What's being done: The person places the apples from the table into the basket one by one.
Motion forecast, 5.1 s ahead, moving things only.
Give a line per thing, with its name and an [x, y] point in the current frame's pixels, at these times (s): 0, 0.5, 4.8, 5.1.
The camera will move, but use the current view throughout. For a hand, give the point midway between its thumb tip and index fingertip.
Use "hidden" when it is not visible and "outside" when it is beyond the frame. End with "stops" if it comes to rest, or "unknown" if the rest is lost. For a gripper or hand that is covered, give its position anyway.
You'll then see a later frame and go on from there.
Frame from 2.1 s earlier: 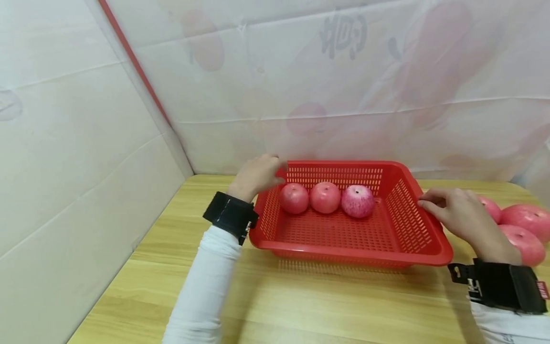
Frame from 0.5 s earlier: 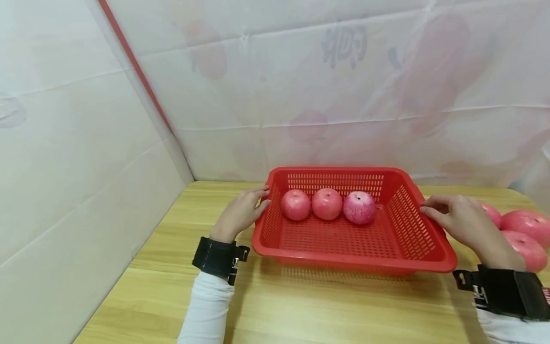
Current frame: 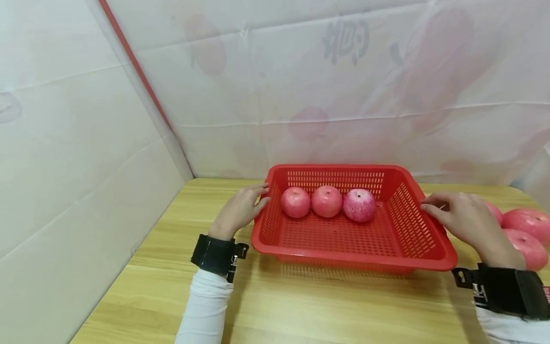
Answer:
pink-red apple: [525, 249] [525, 249] [483, 226] [482, 218]
right hand: [429, 209] [450, 202] [488, 218] [484, 207]

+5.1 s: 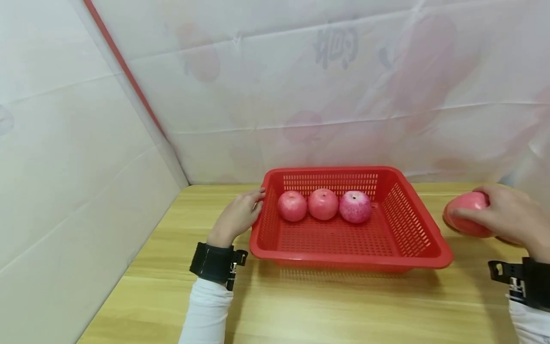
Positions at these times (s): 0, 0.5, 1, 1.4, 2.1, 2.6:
pink-red apple: [473, 215] [463, 203] [449, 196] [436, 192] [413, 186] hidden
right hand: [475, 204] [464, 192] [443, 185] [429, 183] [407, 179] unknown

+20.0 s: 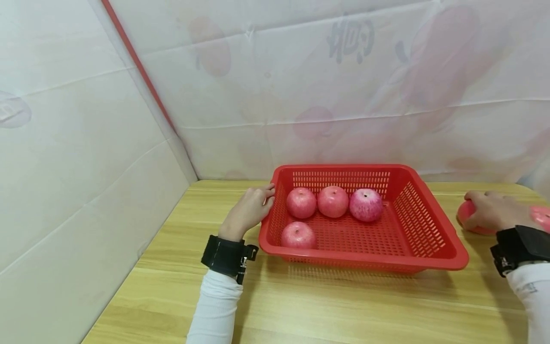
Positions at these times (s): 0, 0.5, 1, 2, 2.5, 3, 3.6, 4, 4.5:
pink-red apple: hidden hidden [471, 203] [465, 187] [463, 184] [458, 179] [449, 176] [442, 173] [432, 171]

